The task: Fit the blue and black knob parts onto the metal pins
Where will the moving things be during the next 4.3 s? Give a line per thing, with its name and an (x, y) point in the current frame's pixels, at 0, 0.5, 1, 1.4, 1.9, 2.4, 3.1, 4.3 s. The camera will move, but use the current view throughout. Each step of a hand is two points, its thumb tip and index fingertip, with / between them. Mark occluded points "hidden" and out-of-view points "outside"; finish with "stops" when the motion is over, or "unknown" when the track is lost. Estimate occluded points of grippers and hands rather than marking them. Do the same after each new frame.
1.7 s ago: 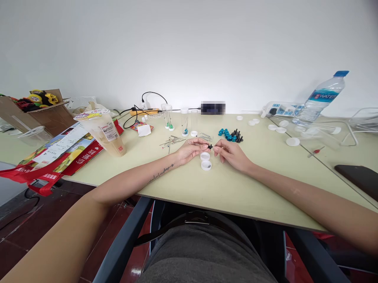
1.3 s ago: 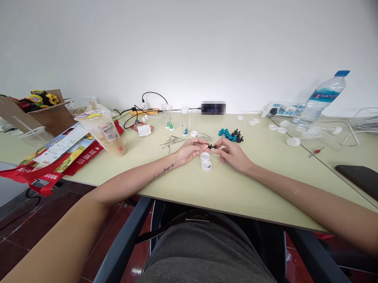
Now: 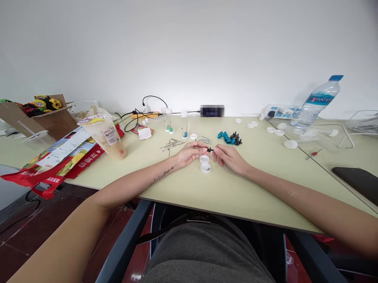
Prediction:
right hand: (216, 149)/(216, 158) (214, 151)/(216, 155) (214, 153)/(214, 148) (213, 152)/(213, 151) (218, 146)/(214, 153) (221, 144)/(212, 147) (221, 144)/(214, 151) (220, 144)/(212, 148)

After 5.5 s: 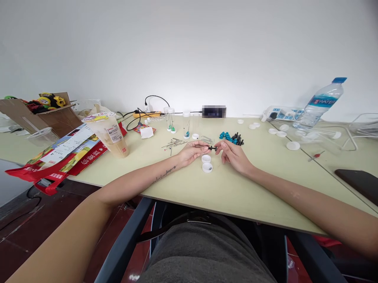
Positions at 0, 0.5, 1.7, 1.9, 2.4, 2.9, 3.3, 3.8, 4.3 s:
right hand: (223, 144)/(215, 147) (223, 144)/(215, 147) (217, 148)/(217, 157) (217, 148)/(216, 155) (218, 148)/(215, 153) (217, 149)/(214, 151) stops

